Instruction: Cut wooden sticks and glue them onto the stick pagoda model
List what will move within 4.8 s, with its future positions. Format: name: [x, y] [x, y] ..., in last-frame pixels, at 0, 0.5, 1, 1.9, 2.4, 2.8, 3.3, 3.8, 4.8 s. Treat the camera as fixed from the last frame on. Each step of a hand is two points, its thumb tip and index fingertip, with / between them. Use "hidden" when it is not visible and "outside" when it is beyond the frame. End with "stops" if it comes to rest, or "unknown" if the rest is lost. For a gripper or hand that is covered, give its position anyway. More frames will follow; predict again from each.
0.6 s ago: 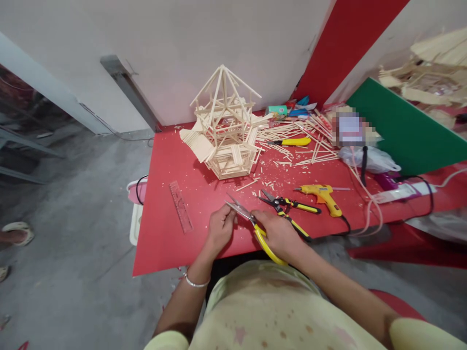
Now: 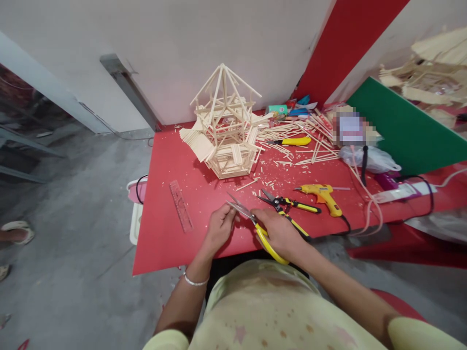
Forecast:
scissors with yellow and red handles: [259, 227] [258, 225] [257, 225] [258, 223] [259, 223] [258, 222] [254, 214] stops
short wooden stick: hidden [234, 213] [231, 209] [230, 207] [235, 207] [232, 204] [232, 199] [246, 187] [243, 155]
left hand: [235, 208]/[238, 218] [235, 208]/[235, 220] [234, 207]/[234, 218] [234, 206]/[238, 211] [235, 206]/[236, 217] [238, 205]/[239, 208] [232, 200]/[234, 201] [246, 182]/[245, 184] [246, 150]/[245, 155]
right hand: [261, 229]/[251, 215] [260, 229]/[254, 221] [258, 228]/[250, 215] [257, 225]/[248, 211] [260, 226]/[253, 215] [261, 224]/[251, 209] [257, 218]/[256, 204] [252, 198]/[246, 199] [246, 158]/[241, 163]

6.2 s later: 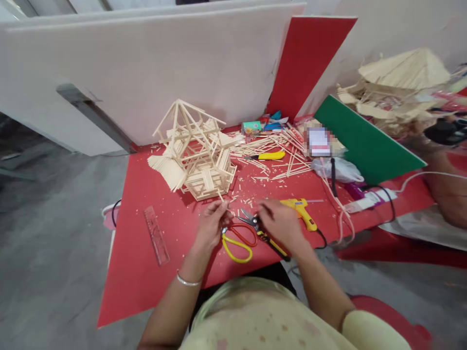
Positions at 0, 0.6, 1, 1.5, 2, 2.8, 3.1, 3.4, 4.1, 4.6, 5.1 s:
yellow hot glue gun: [300, 207] [295, 184] [245, 153] [233, 155] [233, 156] [232, 151] [232, 151] [234, 152] [293, 204] stops
short wooden stick: [221, 197] [216, 194] [215, 192] [216, 190] [215, 189] [215, 189] [216, 189] [216, 189] [218, 188] [215, 187] [212, 181]
left hand: [228, 204]/[227, 205] [217, 202]/[220, 202] [217, 201]/[219, 202] [218, 198]/[220, 199] [218, 197]/[219, 199] [217, 197]/[218, 198] [217, 197]/[218, 198] [217, 197]/[219, 199] [217, 196]/[220, 200] [218, 196]/[220, 200] [209, 185]/[215, 188]
right hand: [265, 211]/[262, 205] [292, 202]/[296, 197] [242, 171]/[255, 157] [238, 168]/[242, 152] [238, 167]/[242, 155] [237, 164]/[240, 150] [238, 163]/[241, 151] [239, 165]/[241, 150] [288, 208]/[292, 205] [218, 195]/[215, 196] [217, 184]/[219, 188]

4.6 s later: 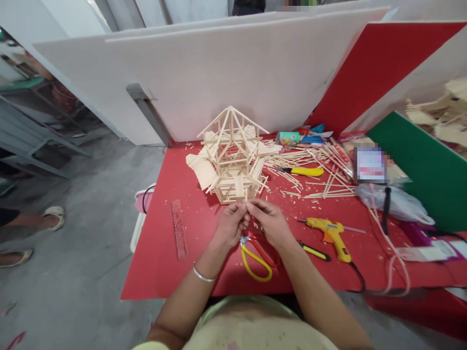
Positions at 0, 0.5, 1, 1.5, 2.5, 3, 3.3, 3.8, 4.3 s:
short wooden stick: [246, 196] [243, 189] [244, 182] stops
left hand: [248, 206]/[247, 210] [239, 193]/[244, 196] [248, 185]/[252, 188] [248, 184]/[250, 187] [250, 188]/[248, 190] stops
right hand: [248, 206]/[244, 205] [248, 194]/[248, 197] [247, 191]/[244, 194] [246, 191]/[243, 195] [254, 200]/[246, 182] stops

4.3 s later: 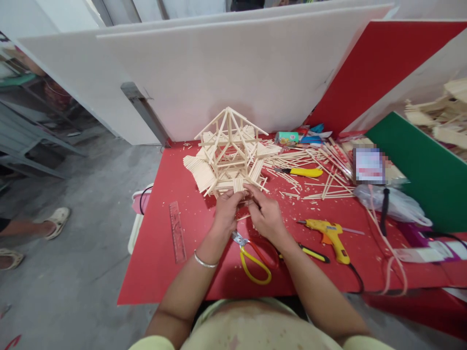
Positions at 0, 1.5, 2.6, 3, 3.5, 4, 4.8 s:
thin wooden stick: [244, 217] [244, 217] [244, 217] [245, 218] [249, 215] [246, 227] [251, 223]
left hand: [248, 192]/[247, 191] [227, 212]/[227, 212] [233, 214]/[224, 200] [225, 214]/[224, 208] [231, 217]/[232, 213] [249, 224]/[248, 222] [260, 229]/[257, 226]
right hand: [252, 202]/[245, 184] [249, 234]/[248, 237] [251, 243]/[250, 243] [242, 226]/[243, 220] [257, 227]/[256, 223] [250, 239]/[246, 237] [267, 234]/[262, 232]

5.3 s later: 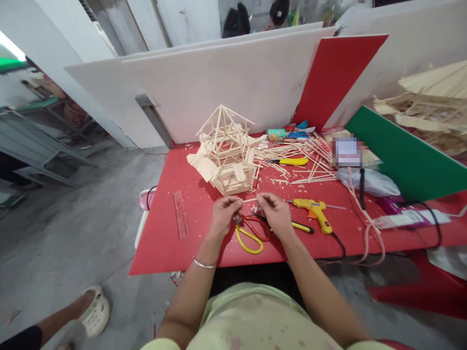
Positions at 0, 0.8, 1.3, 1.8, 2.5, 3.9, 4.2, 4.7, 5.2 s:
thin wooden stick: [250, 200] [233, 184] [242, 182] [248, 178] [248, 177] [248, 174] [248, 174] [247, 174] [251, 189]
left hand: [244, 202]/[243, 202] [233, 184]/[231, 188] [232, 178]/[234, 183] [248, 173]/[247, 179] [249, 172]/[248, 176] [250, 172]/[249, 177] [249, 171]/[249, 177] [245, 167]/[247, 173] [249, 203]/[249, 197]
right hand: [258, 197]/[256, 196] [235, 194]/[233, 197] [244, 190]/[242, 192] [249, 186]/[247, 188] [249, 185]/[247, 188] [249, 180]/[246, 186] [249, 180]/[247, 186] [249, 179]/[247, 186] [260, 197]/[257, 202]

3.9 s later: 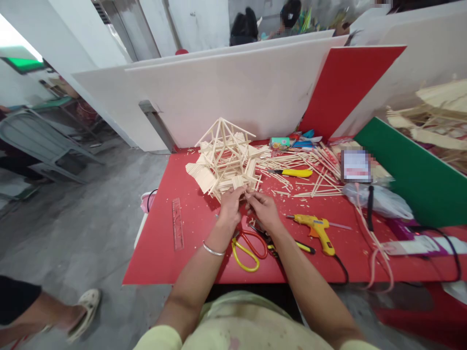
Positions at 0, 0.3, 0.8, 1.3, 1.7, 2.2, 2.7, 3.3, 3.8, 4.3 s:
black and yellow snips: [274, 242] [274, 242] [274, 242] [274, 242] [274, 242] [274, 242] [263, 252] [236, 241] [232, 234] [238, 234]
thin wooden stick: [246, 189] [246, 189] [245, 189] [248, 206] [249, 227] [237, 224] [233, 215] [230, 213] [230, 215] [234, 217]
left hand: [248, 186]/[248, 191] [248, 186]/[248, 191] [243, 182]/[245, 187] [245, 222]/[245, 216] [245, 231]/[250, 230] [231, 226]/[233, 230] [230, 221]/[231, 223] [226, 221]/[228, 221] [226, 221]/[228, 222] [230, 224]/[231, 231]
right hand: [247, 195]/[244, 200] [247, 195]/[245, 200] [247, 195]/[245, 200] [256, 216]/[254, 220] [254, 231]/[258, 235] [264, 254]/[271, 227] [280, 261]/[285, 257] [257, 251]/[259, 230] [252, 244]/[253, 225] [258, 244]/[256, 225]

